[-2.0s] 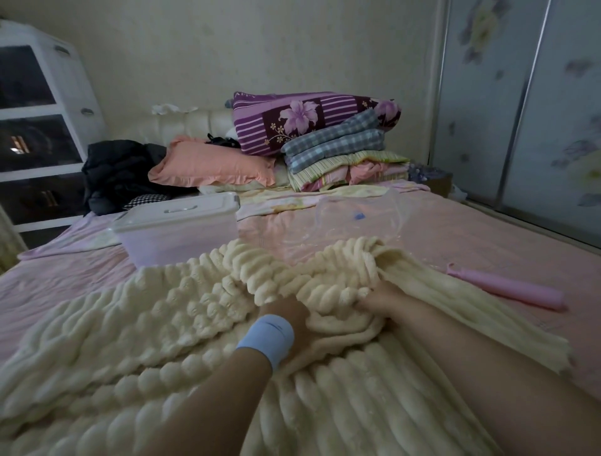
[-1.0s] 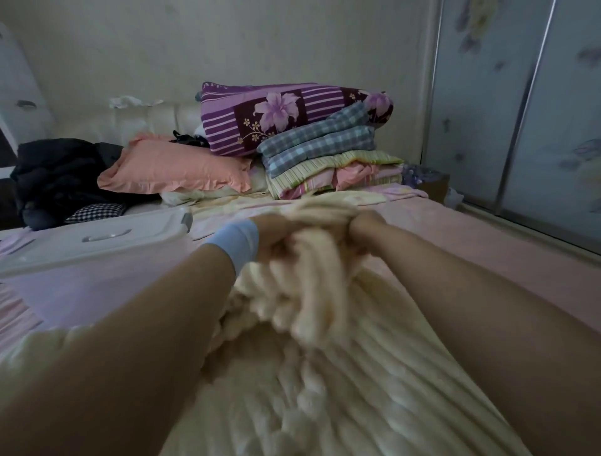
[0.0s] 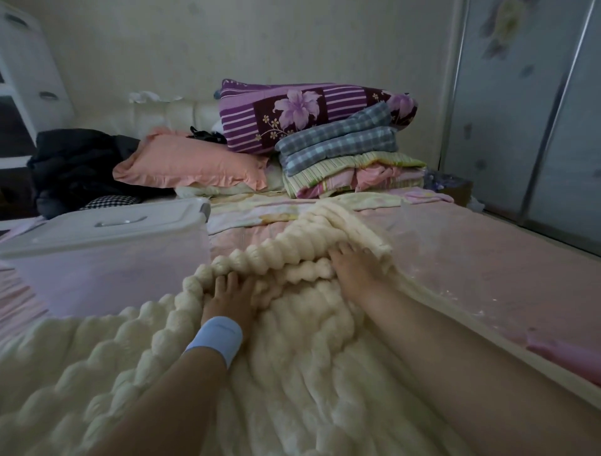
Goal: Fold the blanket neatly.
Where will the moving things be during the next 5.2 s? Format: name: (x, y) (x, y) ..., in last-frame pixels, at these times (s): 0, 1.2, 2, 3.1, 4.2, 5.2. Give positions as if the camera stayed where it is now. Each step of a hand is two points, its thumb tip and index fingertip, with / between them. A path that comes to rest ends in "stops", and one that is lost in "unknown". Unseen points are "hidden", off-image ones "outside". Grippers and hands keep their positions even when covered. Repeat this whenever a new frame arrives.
cream ribbed plush blanket: (263, 362) (261, 421) (291, 368) (219, 392) (103, 453) (128, 399)
left hand: (250, 302)/(251, 274) (300, 340)/(293, 313) (268, 300)/(258, 296) (140, 323)/(129, 318) outside outside
right hand: (336, 267)/(331, 254) (409, 319)/(381, 299) (361, 269)/(346, 253) (220, 305)/(218, 291) (34, 360)/(29, 362) outside/(20, 378)

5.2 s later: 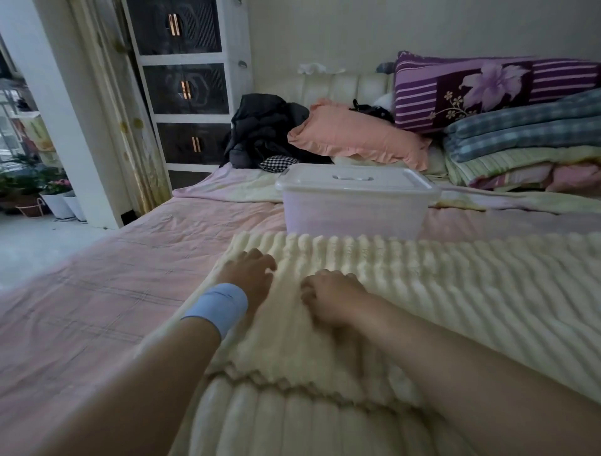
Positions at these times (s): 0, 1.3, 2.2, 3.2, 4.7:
cream ribbed plush blanket: (394, 329) outside (505, 292) (512, 402) (584, 409)
left hand: (272, 271)/(274, 263) outside (259, 208)/(225, 165) (182, 399)/(190, 376) outside
right hand: (304, 290)/(303, 284) outside (409, 236)/(428, 185) outside/(322, 411) outside

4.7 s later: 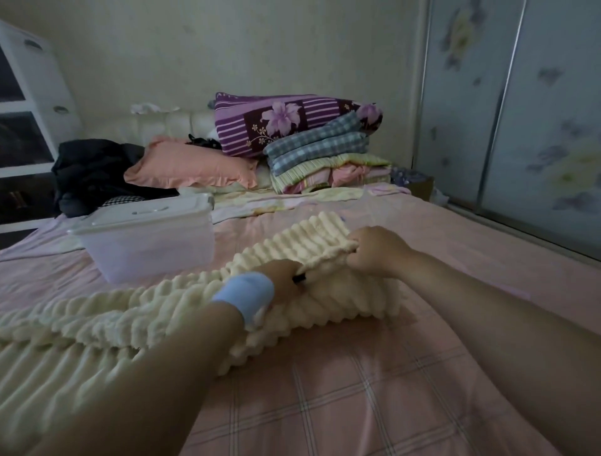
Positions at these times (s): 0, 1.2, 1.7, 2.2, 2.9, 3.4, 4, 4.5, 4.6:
cream ribbed plush blanket: (188, 315) (222, 350) (273, 329) (288, 313) (273, 314) (241, 322) (204, 364) (198, 363) (194, 357)
left hand: (303, 286)/(298, 286) (350, 354)/(326, 346) (339, 272)/(341, 273) (328, 252)/(319, 266) (319, 276)/(305, 247) (352, 309)/(335, 297) (374, 376)/(356, 367) outside/(347, 368) outside/(352, 366)
right hand: (346, 257)/(360, 259) (401, 325)/(414, 324) (366, 267)/(378, 268) (361, 229)/(365, 232) (345, 251)/(348, 243) (396, 285)/(400, 272) (401, 393)/(370, 350) (410, 413)/(366, 380) (393, 393)/(374, 370)

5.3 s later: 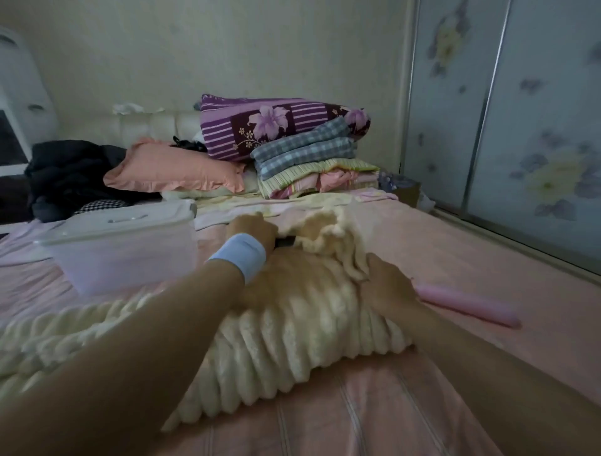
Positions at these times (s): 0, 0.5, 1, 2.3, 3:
cream ribbed plush blanket: (225, 338) (222, 301) (207, 307) (191, 361) (145, 371)
left hand: (271, 233)/(267, 234) (300, 273)/(293, 244) (302, 277)/(291, 270) outside/(171, 382) outside/(8, 341)
right hand: (359, 271)/(359, 269) (342, 264)/(355, 254) (328, 317)/(325, 287) (250, 430)/(230, 348) (87, 328)/(69, 323)

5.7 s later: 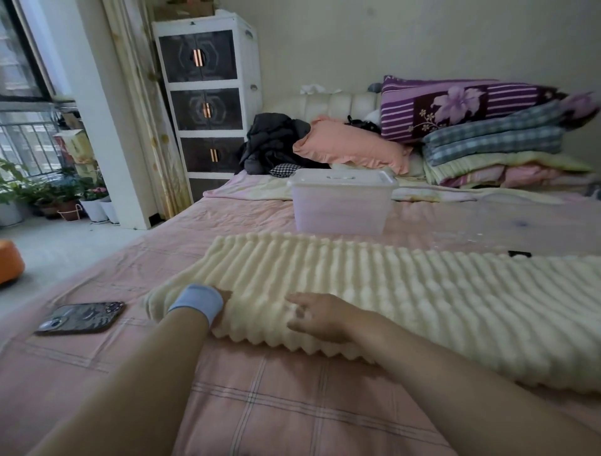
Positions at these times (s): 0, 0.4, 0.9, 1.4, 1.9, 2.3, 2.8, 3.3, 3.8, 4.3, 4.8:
cream ribbed plush blanket: (385, 306) (408, 304) (443, 312) (466, 317) (470, 319) (445, 311) (420, 307) (409, 303) (401, 305) (380, 305) (384, 308)
left hand: (224, 309)/(221, 292) (416, 299)/(422, 280) (504, 333)/(457, 329) outside outside (566, 311)/(548, 288) (586, 303)/(575, 281) (564, 256)/(570, 243) (473, 276)/(441, 251) (463, 314)/(484, 295) (497, 318)/(477, 308)
right hand: (288, 322)/(286, 293) (470, 322)/(469, 298) outside/(591, 318) outside outside outside (591, 312)/(570, 299) (530, 313)/(509, 300) (482, 301)/(479, 270) (498, 300)/(505, 274) (537, 312)/(547, 322)

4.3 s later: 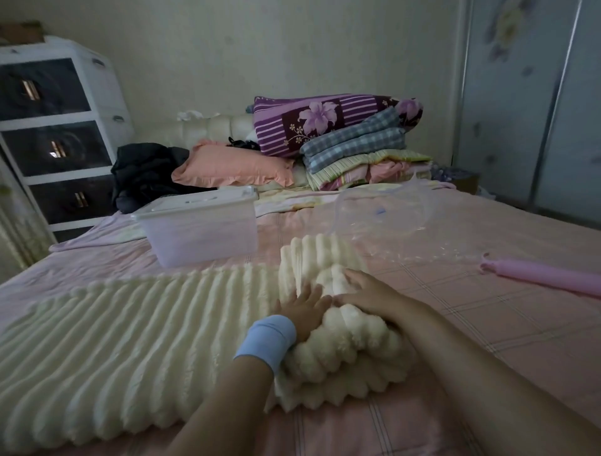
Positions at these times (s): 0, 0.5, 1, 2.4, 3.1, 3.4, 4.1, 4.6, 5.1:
cream ribbed plush blanket: (216, 338) (212, 343) (186, 350) (160, 355) (171, 354) (172, 355) (220, 350) (191, 356) (179, 359)
left hand: (305, 320)/(326, 293) (327, 316)/(317, 309) (296, 326)/(297, 323) (238, 307)/(239, 307) (247, 303)/(244, 287) (256, 301)/(247, 289) (313, 275)/(315, 251) (265, 292)/(261, 280) (243, 295)/(246, 278)
right hand: (329, 297)/(340, 266) (347, 302)/(374, 306) (315, 275)/(318, 260) (231, 265)/(229, 255) (274, 289)/(264, 283) (282, 303)/(287, 298) (316, 290)/(325, 267) (285, 304)/(284, 275) (258, 311)/(259, 289)

